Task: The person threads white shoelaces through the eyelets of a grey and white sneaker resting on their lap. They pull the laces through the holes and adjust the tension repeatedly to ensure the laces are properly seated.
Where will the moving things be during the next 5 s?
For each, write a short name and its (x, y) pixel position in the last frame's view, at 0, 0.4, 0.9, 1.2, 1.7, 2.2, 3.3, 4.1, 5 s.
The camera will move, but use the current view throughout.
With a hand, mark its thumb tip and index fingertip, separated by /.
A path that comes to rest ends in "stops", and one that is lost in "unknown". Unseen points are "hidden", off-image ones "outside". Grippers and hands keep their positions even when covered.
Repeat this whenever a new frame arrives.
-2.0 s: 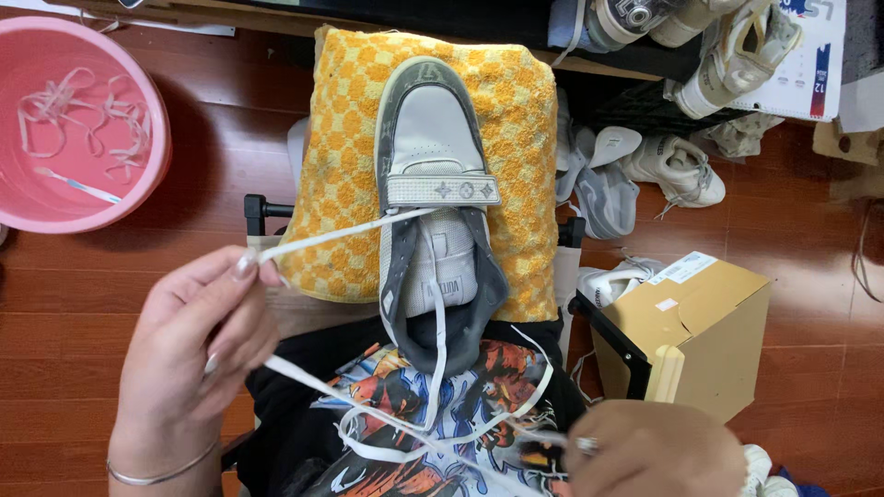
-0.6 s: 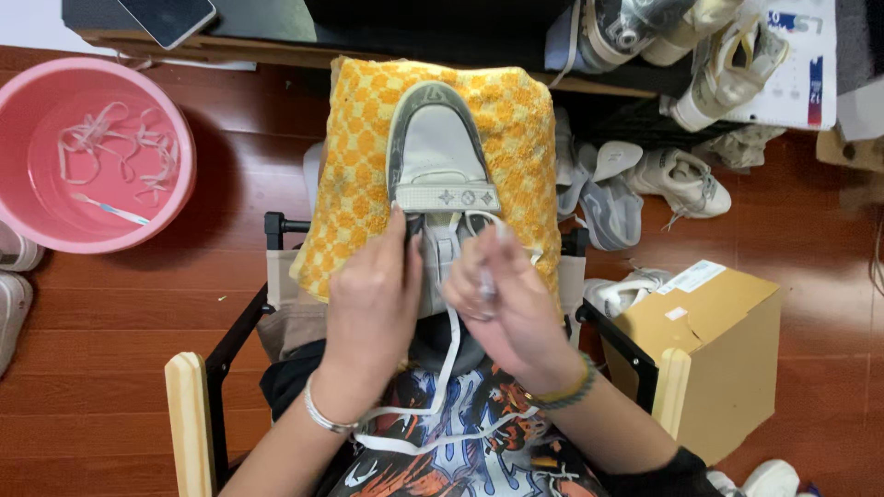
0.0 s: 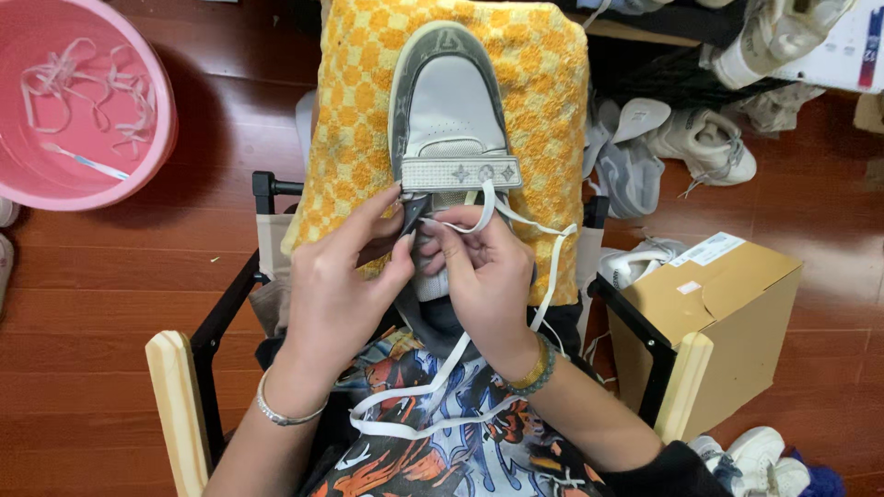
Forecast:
white shoelace: (550, 283) (543, 262) (539, 254) (541, 258) (541, 256) (549, 256) (554, 268) stops
left hand: (410, 245)/(395, 187) (422, 275)/(415, 228) (418, 252)/(402, 207) (401, 248)/(397, 212) (395, 246)/(393, 211) (395, 240)/(391, 218) (402, 210)/(396, 191) (392, 203)/(394, 189) (395, 206)/(394, 195)
right hand: (439, 228)/(441, 213) (444, 229)/(448, 223) (441, 229)/(443, 217) (438, 224)/(441, 216) (438, 217)/(429, 237) (428, 214)/(415, 215) (424, 209)/(415, 219) (427, 199)/(413, 200) (421, 201)/(410, 208)

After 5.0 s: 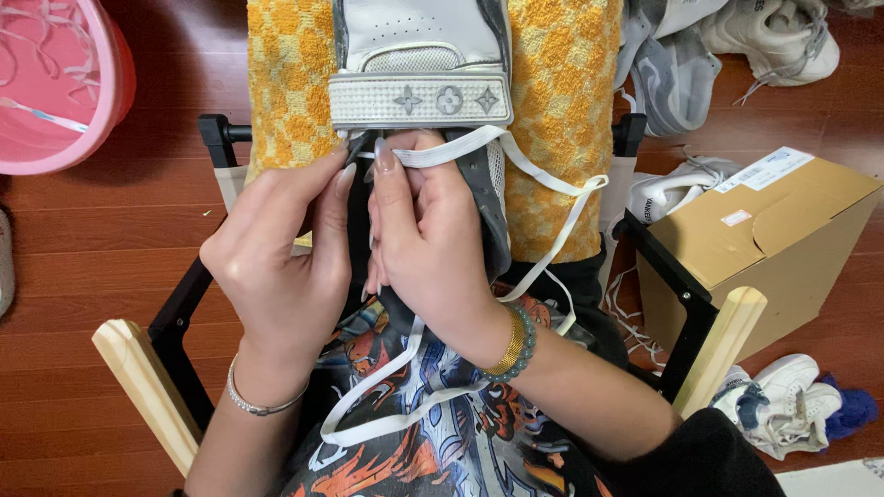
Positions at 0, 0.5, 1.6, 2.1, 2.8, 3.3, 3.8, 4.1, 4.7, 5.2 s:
white shoelace: (564, 242) (569, 237) (526, 202) (260, 365) (315, 399) (331, 390) (334, 371) (333, 388) (384, 370) (419, 359)
grey and white sneaker: (424, 124) (431, 124) (434, 129) (426, 144) (415, 162) (415, 162) (408, 167) (410, 162) (402, 155) (410, 156)
left hand: (341, 170)/(335, 156) (324, 166)/(327, 158) (369, 160)/(357, 188) (224, 450)/(184, 401) (269, 395)/(267, 389) (353, 390)/(343, 271) (344, 273)/(359, 240) (329, 265)/(361, 240) (327, 255)/(351, 240) (352, 294)/(363, 266)
right hand: (378, 159)/(368, 168) (379, 166)/(371, 176) (400, 161)/(399, 214) (340, 256)/(358, 192) (339, 346)/(327, 300) outside/(334, 490) outside (366, 489)/(324, 481) (475, 242)/(487, 241) (524, 265)/(536, 264)

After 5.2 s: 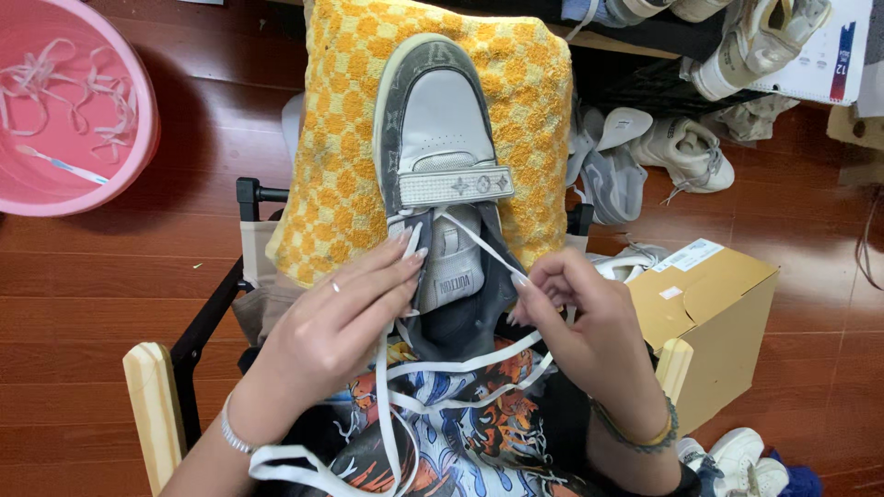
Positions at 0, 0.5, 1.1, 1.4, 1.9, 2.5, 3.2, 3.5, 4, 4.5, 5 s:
white shoelace: (442, 366) (495, 365) (453, 345) (447, 345) (454, 339) (459, 342) (476, 341) (474, 342) (474, 337) (472, 340) (512, 319)
left hand: (395, 307)/(409, 281) (466, 335)/(507, 276) (429, 273)/(399, 216) (416, 264)/(391, 211) (410, 259)/(385, 207) (407, 246)/(388, 203) (409, 247)/(390, 218) (411, 245)/(391, 222) (417, 244)/(401, 226) stops
right hand: (526, 287)/(534, 288) (548, 352)/(537, 343) (448, 240)/(443, 212) (448, 240)/(449, 207) (432, 254)/(445, 228) (440, 267)/(450, 254) (524, 291)/(537, 295) (487, 296)/(489, 286) (499, 308)/(510, 280) (437, 247)/(443, 239) (623, 385)/(616, 380)

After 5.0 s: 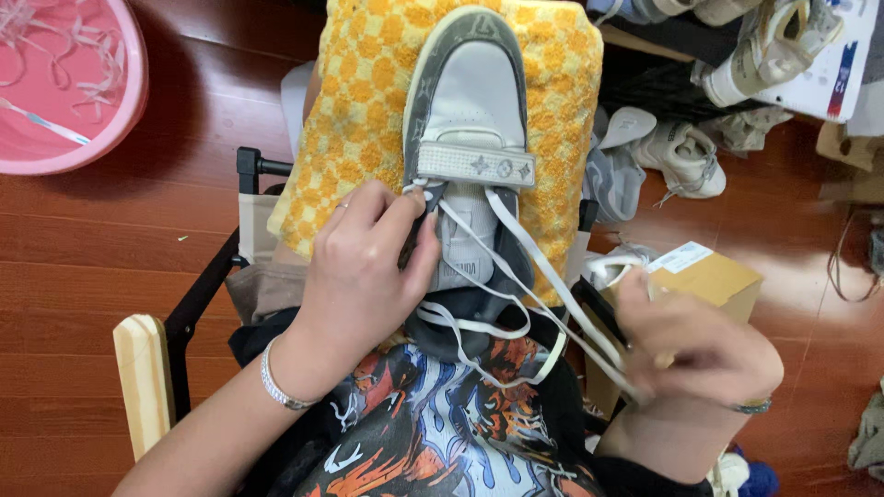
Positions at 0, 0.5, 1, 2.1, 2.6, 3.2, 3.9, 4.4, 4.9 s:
white shoelace: (525, 311) (485, 334) (515, 314) (501, 333) (510, 330) (528, 340) (504, 338) (509, 393) (474, 376)
grey and white sneaker: (470, 186) (472, 187) (476, 187) (474, 184) (475, 182) (481, 181) (485, 196) (492, 208) (483, 204)
left hand: (432, 225)/(421, 206) (436, 231)/(428, 214) (431, 226)/(419, 214) (431, 230)/(423, 209) (427, 224)/(415, 196) (434, 270)/(467, 217) (436, 289)/(461, 254) (462, 410)/(466, 392) (427, 263)/(414, 234)
right hand: (637, 382)/(630, 376) (449, 227)/(463, 222) (567, 370)/(588, 360) (459, 224)/(472, 218) (503, 261)/(518, 251) (535, 258)/(544, 232) (513, 301)/(520, 258) (463, 291)/(451, 274) (459, 251)/(446, 227)

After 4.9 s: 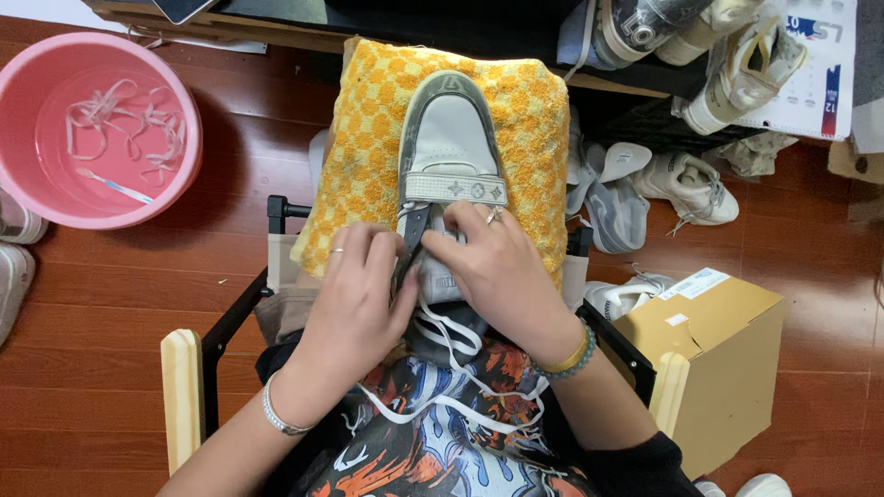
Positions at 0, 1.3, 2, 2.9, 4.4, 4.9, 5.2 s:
white shoelace: (456, 366) (486, 388) (518, 347) (746, 83) (598, 220) (505, 380) (461, 363)
left hand: (415, 271)/(401, 244) (456, 367)/(486, 329) (485, 305)/(517, 292) (517, 205)/(538, 209) (450, 330)/(442, 333) (447, 348)/(463, 347) (404, 363)/(431, 367)
right hand: (445, 261)/(431, 239) (497, 347)/(509, 322) (531, 334)/(502, 313) unknown

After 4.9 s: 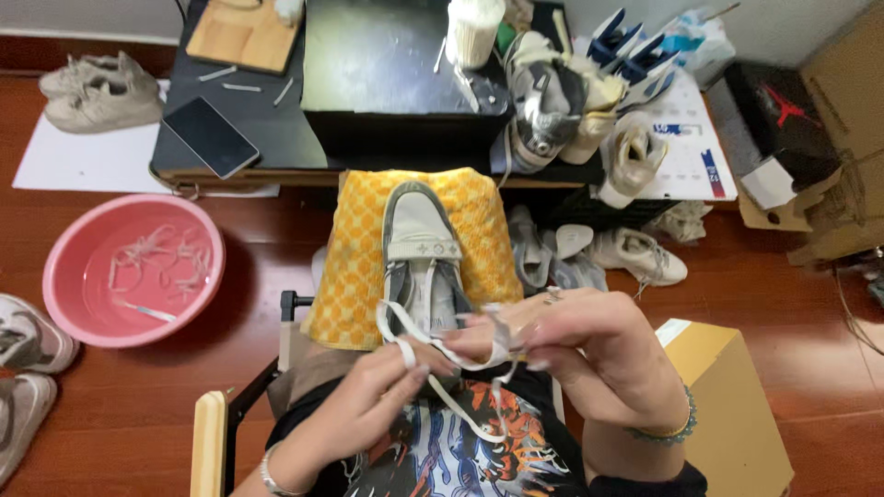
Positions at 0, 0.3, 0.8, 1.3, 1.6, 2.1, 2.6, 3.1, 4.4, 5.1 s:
white shoelace: (442, 352) (428, 373) (435, 399) (507, 398) (522, 372) (468, 357) (422, 412) (427, 410) (423, 404) (429, 386)
left hand: (422, 372)/(439, 373) (386, 388)/(412, 392) outside/(490, 479) outside outside (435, 428)/(439, 372) (386, 307)/(383, 280) (381, 300)/(380, 283) (384, 314)/(379, 305) (364, 294)/(363, 301)
right hand: (530, 355)/(535, 332) (555, 392)/(521, 347) (477, 390)/(424, 364) (528, 295)/(525, 283) (568, 177)/(569, 154) (486, 230)/(477, 237) (414, 307)/(414, 310) (406, 303)/(413, 307) (418, 299)/(408, 289) (406, 286)/(410, 286)

